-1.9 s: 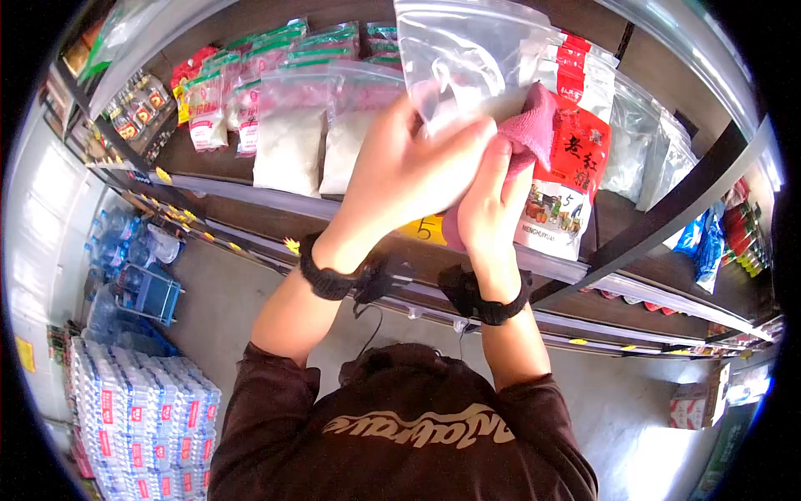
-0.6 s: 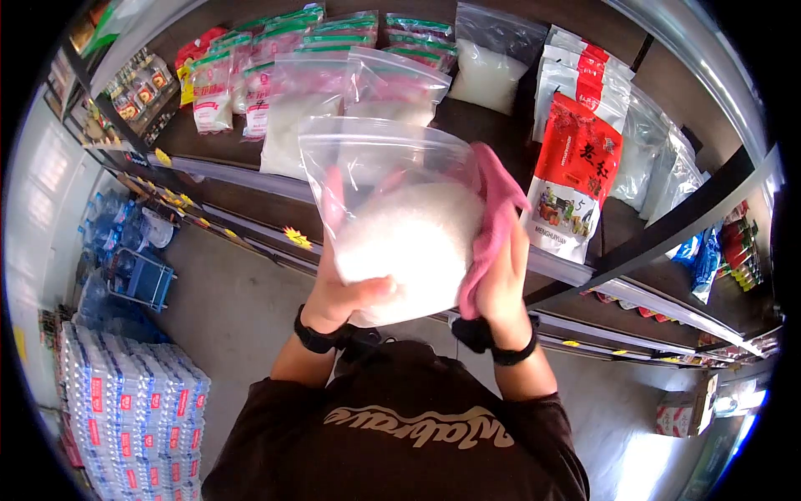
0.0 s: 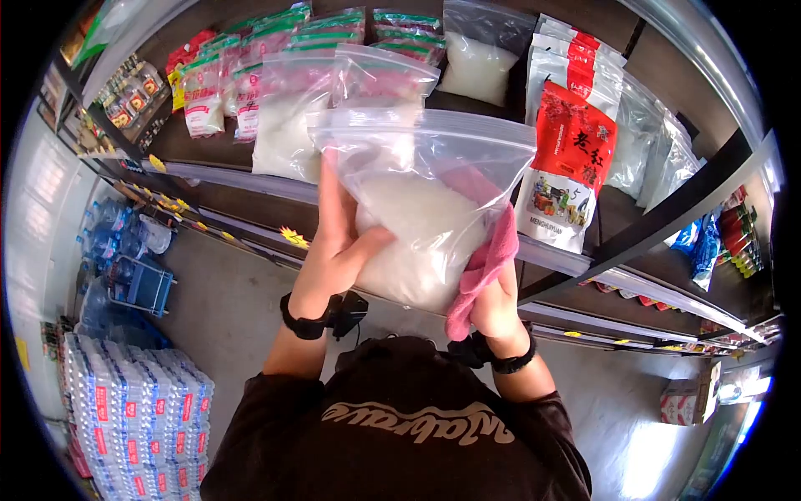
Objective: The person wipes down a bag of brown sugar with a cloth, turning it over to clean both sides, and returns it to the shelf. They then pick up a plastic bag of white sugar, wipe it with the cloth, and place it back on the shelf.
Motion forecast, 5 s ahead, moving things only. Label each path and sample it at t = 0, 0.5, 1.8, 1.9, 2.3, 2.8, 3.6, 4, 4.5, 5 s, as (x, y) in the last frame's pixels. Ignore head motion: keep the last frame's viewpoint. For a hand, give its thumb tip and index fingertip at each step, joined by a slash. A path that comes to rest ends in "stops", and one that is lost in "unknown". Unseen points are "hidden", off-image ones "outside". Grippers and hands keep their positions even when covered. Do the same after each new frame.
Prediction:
pink cloth: (486, 263) (445, 257) (455, 226) (404, 204) (376, 217) (402, 208) (401, 259) (482, 195) (506, 242) (493, 235)
clear zip bag of white sugar: (419, 210) (393, 212) (343, 227) (351, 229) (343, 242) (356, 235) (387, 187) (407, 212) (439, 182) (421, 202)
left hand: (389, 229)/(335, 142) (382, 262)/(363, 151) (372, 195)/(368, 161) (340, 198)/(365, 155) (329, 228)/(357, 197) (330, 238)/(364, 174) (344, 175)/(406, 157) (359, 174)/(390, 125) (333, 178)/(379, 113) (395, 233)/(379, 152)
right hand: (465, 255)/(469, 201) (424, 269)/(406, 244) (453, 245)/(439, 201) (405, 241)/(395, 183) (372, 271)/(355, 204) (385, 249)/(384, 188) (389, 301)/(377, 248) (468, 224)/(457, 175) (438, 315)/(498, 204) (456, 302)/(458, 224)

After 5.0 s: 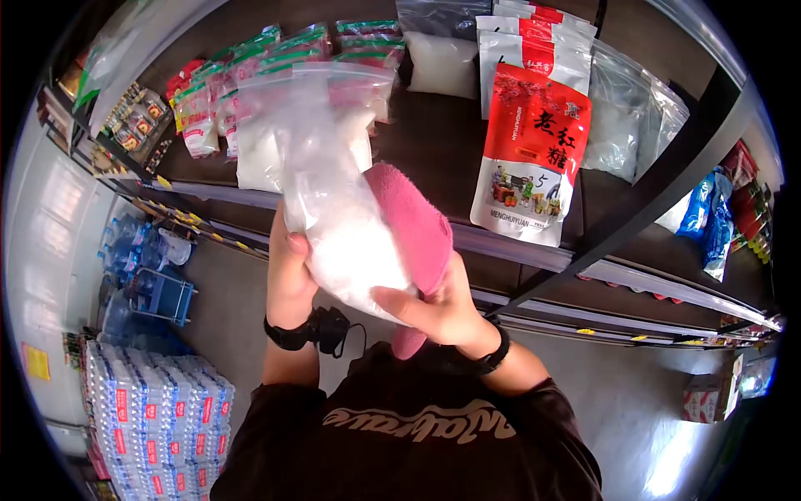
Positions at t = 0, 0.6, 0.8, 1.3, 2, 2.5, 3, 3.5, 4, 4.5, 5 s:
pink cloth: (414, 232) (398, 231) (413, 219) (347, 198) (486, 222) (524, 221) (556, 213) (538, 247) (495, 333) (560, 190) (544, 174)
clear zip bag of white sugar: (335, 207) (375, 177) (378, 181) (369, 131) (420, 174) (536, 160) (550, 157) (559, 143) (566, 143) (592, 130) (588, 123)
left hand: (295, 237)/(312, 163) (400, 223)/(355, 168) (399, 243)/(362, 156) (307, 182)/(345, 154) (398, 157)/(390, 102) (530, 143)/(536, 121) (545, 136)/(546, 110) (546, 98)/(546, 82) (554, 88)/(551, 69) (561, 120)/(566, 105) (469, 39)/(464, 26)
right hand: (376, 300)/(375, 224) (365, 253)/(409, 176) (366, 238)/(439, 155) (307, 288)/(309, 188) (476, 231)/(498, 171) (490, 248)/(516, 208) (531, 242)/(551, 200) (499, 282)/(510, 248) (448, 378)/(468, 334) (558, 212)/(558, 145) (534, 173)/(544, 134)

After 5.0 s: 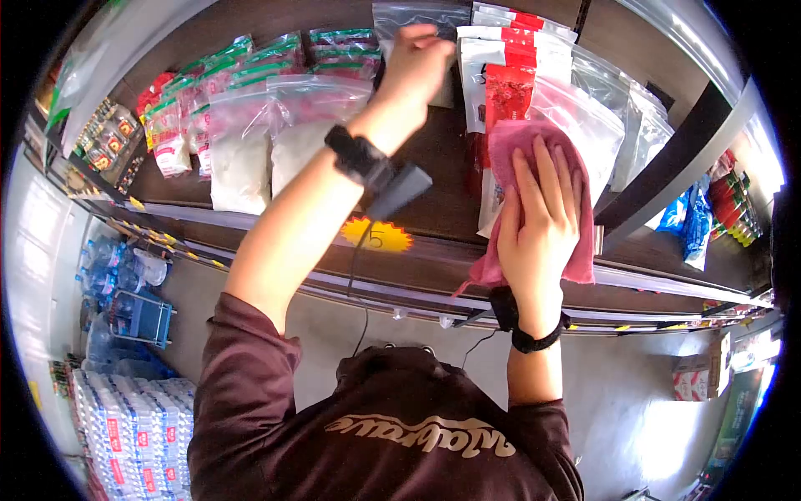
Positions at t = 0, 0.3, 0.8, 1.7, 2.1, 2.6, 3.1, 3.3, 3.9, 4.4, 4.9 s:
pink cloth: (532, 188) (531, 199) (538, 209) (526, 215) (529, 220) (510, 248) (511, 248) (516, 245) (553, 230) (582, 285) (515, 231)
clear zip bag of white sugar: (576, 135) (573, 137) (567, 136) (568, 144) (565, 147) (541, 167) (539, 166) (539, 165) (563, 160) (568, 165) (534, 142)
clear zip bag of white sugar: (419, 53) (422, 59) (428, 73) (412, 65) (389, 51) (431, 153) (426, 149) (421, 136) (489, 193) (514, 214) (436, 160)
left hand: (453, 49)/(447, 35) (412, 72)/(410, 56) (434, 63)/(423, 65) (403, 40)/(400, 33) (368, 22)/(371, 0) (410, 120)/(420, 116) (420, 150)/(403, 111) (413, 135)/(388, 97) (468, 160)/(463, 123) (495, 193)/(508, 161) (404, 126)/(422, 108)
right hand: (522, 187)/(532, 148) (534, 200)/(541, 163) (563, 194)/(564, 158) (514, 206)/(522, 181) (509, 211)/(557, 170) (520, 230)/(528, 215) (540, 220)/(550, 203) (536, 218)/(560, 196) (524, 212)/(574, 183) (524, 217)/(568, 194) (506, 211)/(523, 195)

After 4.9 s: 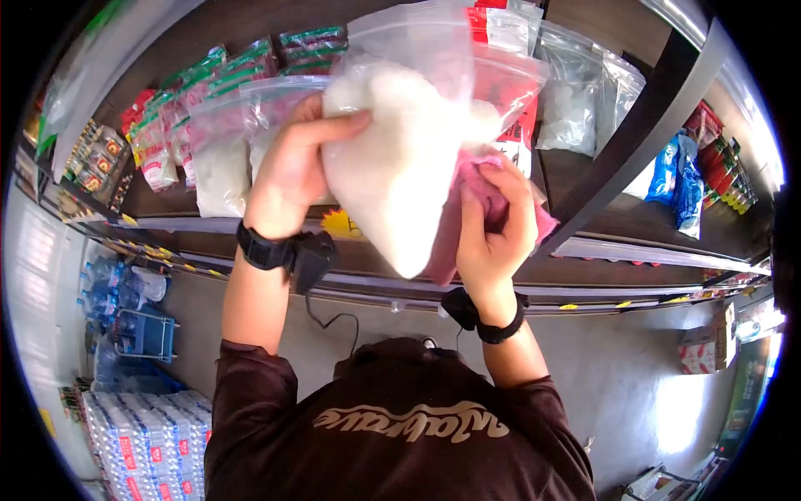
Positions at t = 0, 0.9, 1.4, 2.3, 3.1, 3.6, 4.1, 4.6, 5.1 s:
pink cloth: (486, 207) (416, 159) (401, 148) (290, 173) (286, 202) (418, 249) (418, 279) (350, 246) (248, 250)
clear zip bag of white sugar: (498, 115) (423, 119) stops
clear zip bag of white sugar: (398, 144) (345, 107) (346, 99) (307, 107) (317, 103) (339, 189) (342, 187) (278, 191) (253, 176)
left hand: (362, 113)/(381, 95) (325, 99)/(319, 79) (335, 160)/(305, 84) (323, 243)/(300, 163) (324, 252)/(271, 170) (309, 226)/(275, 144) (305, 277)/(324, 185) (228, 238)/(291, 181) (208, 237)/(279, 185)
right hand: (476, 187)/(489, 169) (422, 152)/(450, 130) (390, 134)/(438, 83) (281, 255)/(244, 176) (278, 241)/(241, 173) (397, 242)/(404, 195) (350, 289)/(372, 225) (338, 238)/(326, 191) (236, 295)/(245, 193)

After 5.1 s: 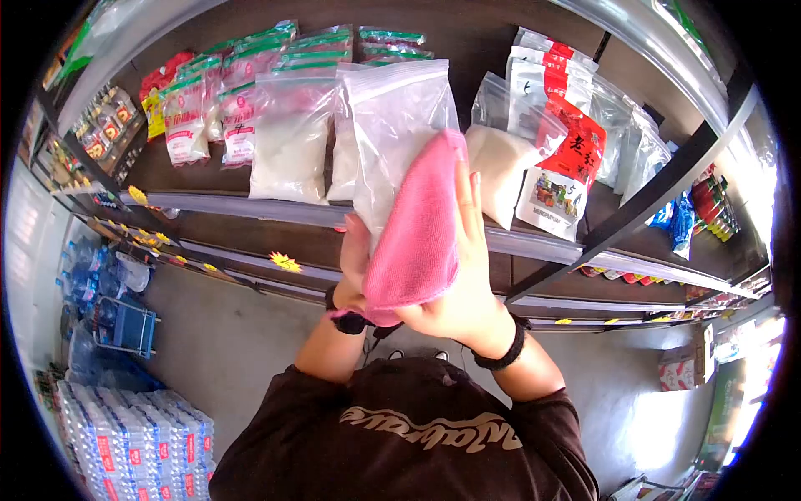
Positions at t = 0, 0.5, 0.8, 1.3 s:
pink cloth: (419, 228) (448, 192) (456, 227) (516, 203)
clear zip bag of white sugar: (394, 157) (398, 154) (444, 134) (457, 199)
left hand: (331, 211)/(407, 173) (354, 246)/(398, 167) (422, 231)/(417, 149) (453, 237)/(409, 140)
right hand: (382, 279)/(428, 170) (429, 217)/(443, 130) (433, 298)/(414, 216) (515, 195)/(522, 139)

